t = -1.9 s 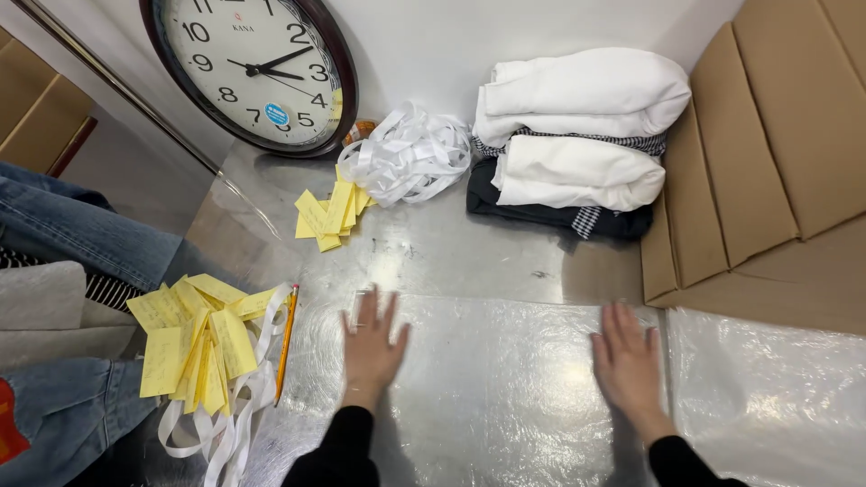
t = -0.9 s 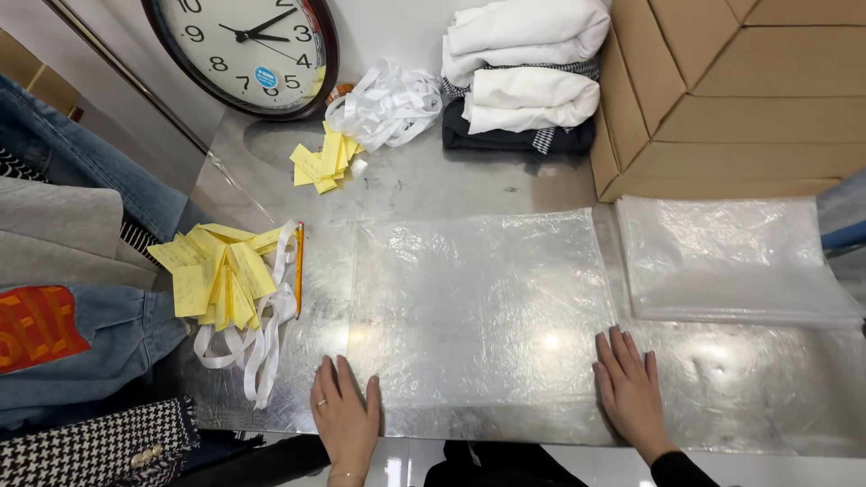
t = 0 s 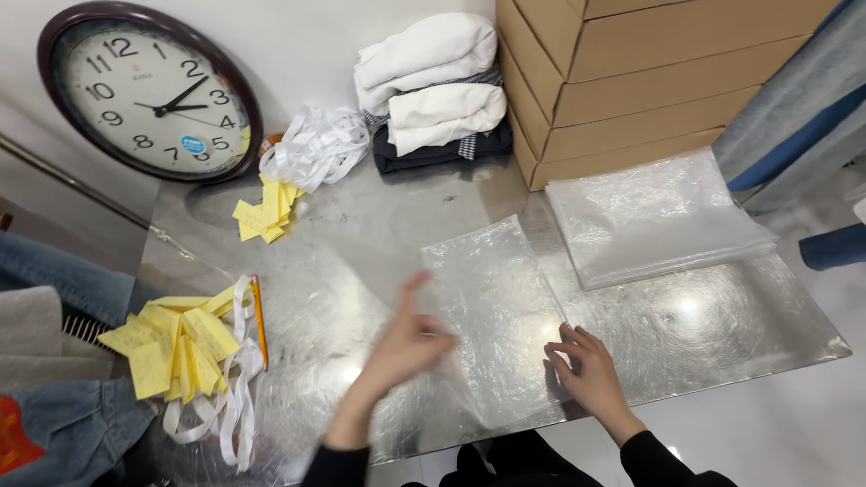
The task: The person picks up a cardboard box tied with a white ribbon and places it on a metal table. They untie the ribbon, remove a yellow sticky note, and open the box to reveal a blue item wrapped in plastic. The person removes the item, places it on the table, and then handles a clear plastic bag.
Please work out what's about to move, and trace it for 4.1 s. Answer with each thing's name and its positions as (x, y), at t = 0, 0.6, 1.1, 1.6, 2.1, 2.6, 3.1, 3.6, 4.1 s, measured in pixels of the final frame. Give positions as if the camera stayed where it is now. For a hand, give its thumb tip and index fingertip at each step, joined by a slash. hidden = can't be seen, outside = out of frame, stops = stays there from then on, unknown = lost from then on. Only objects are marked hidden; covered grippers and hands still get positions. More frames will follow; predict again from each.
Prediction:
clear plastic bag: (480, 322) (494, 309) (504, 307) (499, 306) (499, 304) (491, 301) (487, 301) (486, 304) (489, 314)
left hand: (450, 343)/(429, 273) (570, 349)/(537, 297) (473, 222)/(465, 228) (455, 227)/(441, 239) (487, 252)/(470, 221) (488, 270)/(472, 235) (444, 258)/(421, 237) (475, 404)/(466, 356) (476, 407)/(465, 361)
right hand: (551, 358)/(546, 349) (556, 319)/(556, 324) (559, 317)/(559, 327) (551, 323)/(556, 326) (552, 328)/(565, 327) (483, 259)/(485, 231) (465, 246)/(457, 228) (462, 247)/(453, 228) (550, 329)/(567, 321)

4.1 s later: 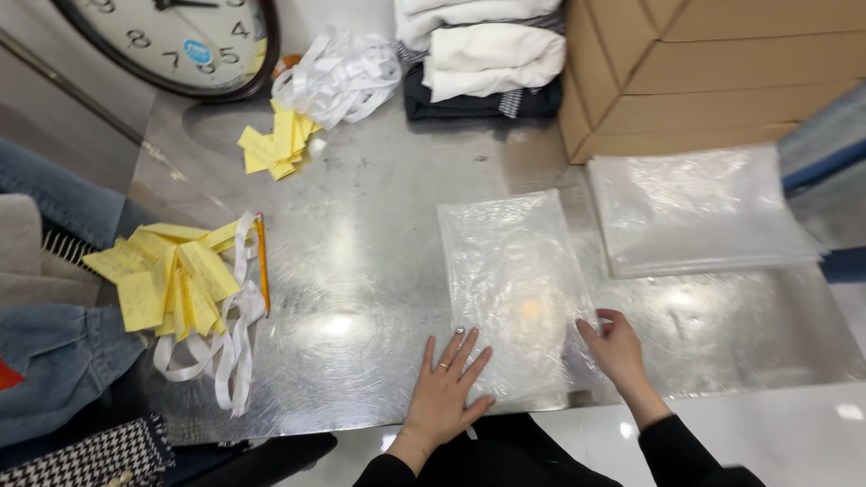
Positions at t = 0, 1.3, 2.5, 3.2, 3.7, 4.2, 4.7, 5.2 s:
clear plastic bag: (517, 298) (705, 219) stops
left hand: (497, 397)/(492, 348) (619, 202)/(614, 205) (654, 270)/(621, 236) (549, 471)/(546, 437) outside outside outside outside
right hand: (580, 322)/(597, 315) (820, 163)/(813, 160) (786, 261)/(775, 241) (828, 479)/(775, 468) outside outside outside outside

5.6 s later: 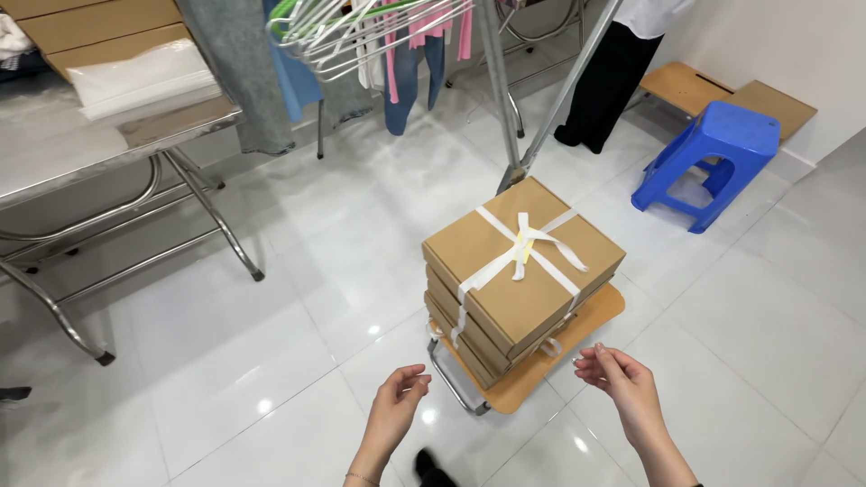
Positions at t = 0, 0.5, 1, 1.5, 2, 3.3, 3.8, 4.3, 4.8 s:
flat cardboard box: (524, 262) (524, 262) (529, 250) (539, 239) (415, 296) (10, 226) outside outside outside
white ribbon: (525, 239) (525, 239) (525, 237) (528, 222) (390, 277) outside outside outside outside
yellow sticky note: (526, 250) (526, 250) (528, 244) (530, 229) (395, 289) outside outside outside outside
left hand: (424, 379)/(426, 370) (482, 327)/(470, 338) (504, 318)/(498, 337) (515, 307)/(513, 322) (373, 427)/(375, 438) outside outside outside outside
right hand: (600, 347)/(580, 357) (647, 271)/(640, 272) (615, 247)/(614, 257) (623, 229)/(617, 233) (516, 260)/(516, 259) (115, 180)/(122, 180) (83, 167)/(95, 172) (36, 124)/(63, 137) outside

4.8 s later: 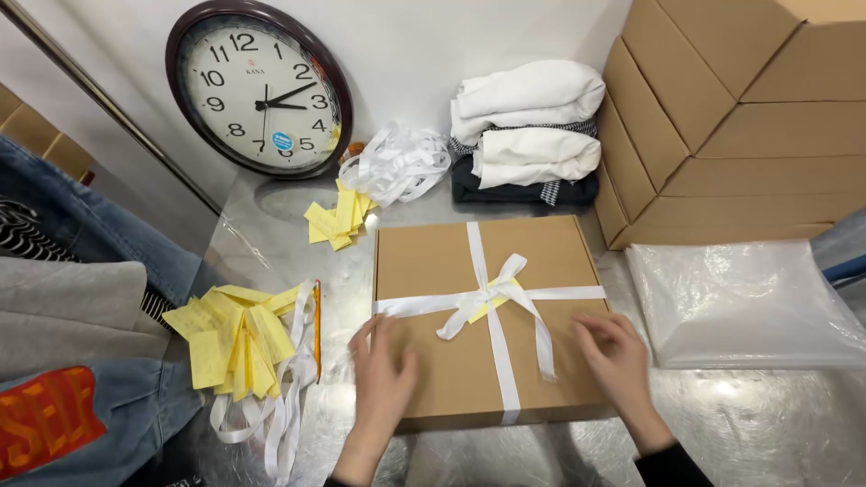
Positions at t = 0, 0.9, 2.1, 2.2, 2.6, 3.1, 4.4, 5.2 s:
yellow sticky note: (487, 306) (491, 293) (342, 270) (327, 258) (331, 205) stops
left hand: (406, 355)/(401, 319) (485, 308)/(475, 286) (331, 301)/(338, 303) (319, 285)/(323, 287) (327, 221)/(319, 227) (458, 285)/(457, 273) (486, 283)/(483, 281) (490, 290)/(485, 286)
right hand: (578, 328)/(574, 320) (516, 278)/(521, 269) (434, 279)/(435, 264) (429, 275)/(429, 263) (501, 257)/(499, 250) (524, 312)/(528, 319) (511, 290)/(515, 282) (520, 298)/(524, 281)

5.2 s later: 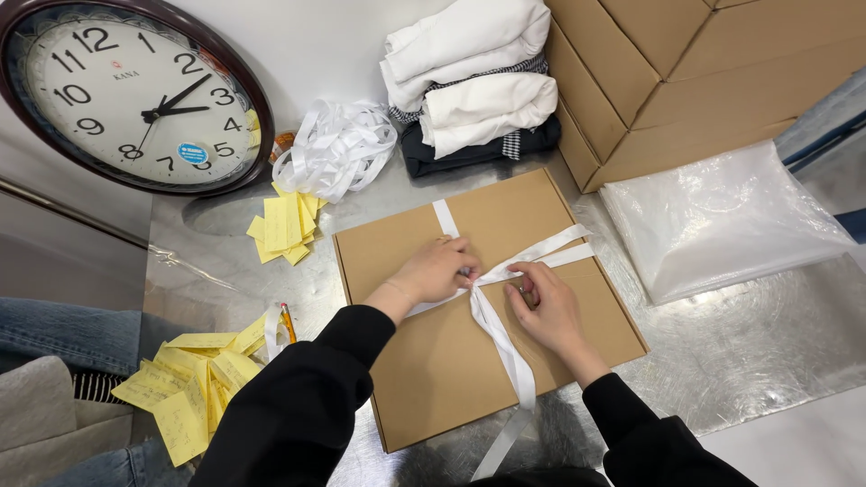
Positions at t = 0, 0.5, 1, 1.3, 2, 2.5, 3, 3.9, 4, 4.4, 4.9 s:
white ribbon: (476, 283) (453, 295) (456, 294) (455, 299) (453, 298) (457, 299) (455, 297) (455, 294) (456, 293) (453, 291) (454, 283)
left hand: (474, 286)/(468, 283) (414, 286)/(409, 284) (445, 295)/(444, 290) (445, 298)/(444, 292) (443, 296)/(438, 288) (453, 297)/(448, 293) (394, 271)/(390, 265) (445, 287)/(446, 288) (446, 289)/(444, 288) (445, 293)/(439, 294) (440, 274)/(439, 270)
right hand: (509, 290)/(510, 271) (513, 294)/(513, 273) (482, 310)/(480, 281) (485, 309)/(487, 283) (487, 312)/(488, 280) (488, 313)/(490, 279) stops

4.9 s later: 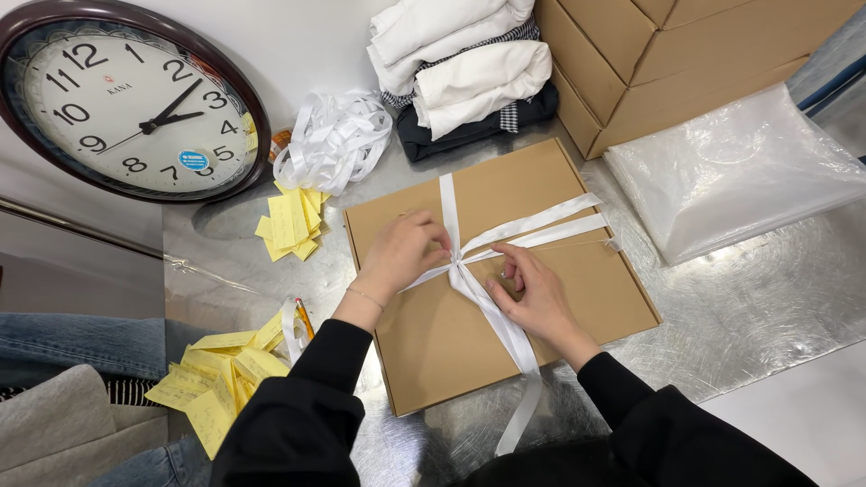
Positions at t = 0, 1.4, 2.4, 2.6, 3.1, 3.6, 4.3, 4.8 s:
left hand: (442, 254)/(441, 251) (450, 258)/(444, 259) (448, 254)/(445, 253) (447, 253)/(446, 253) (447, 253)/(445, 254) (460, 255)/(462, 253) (460, 252)/(458, 253) (457, 251)/(454, 252)
right hand: (491, 285)/(492, 248) (493, 285)/(495, 249) (457, 267)/(456, 262) (454, 266)/(457, 262) (457, 270)/(463, 266) (467, 269)/(473, 260) (470, 263)/(475, 264) (473, 290)/(467, 292)

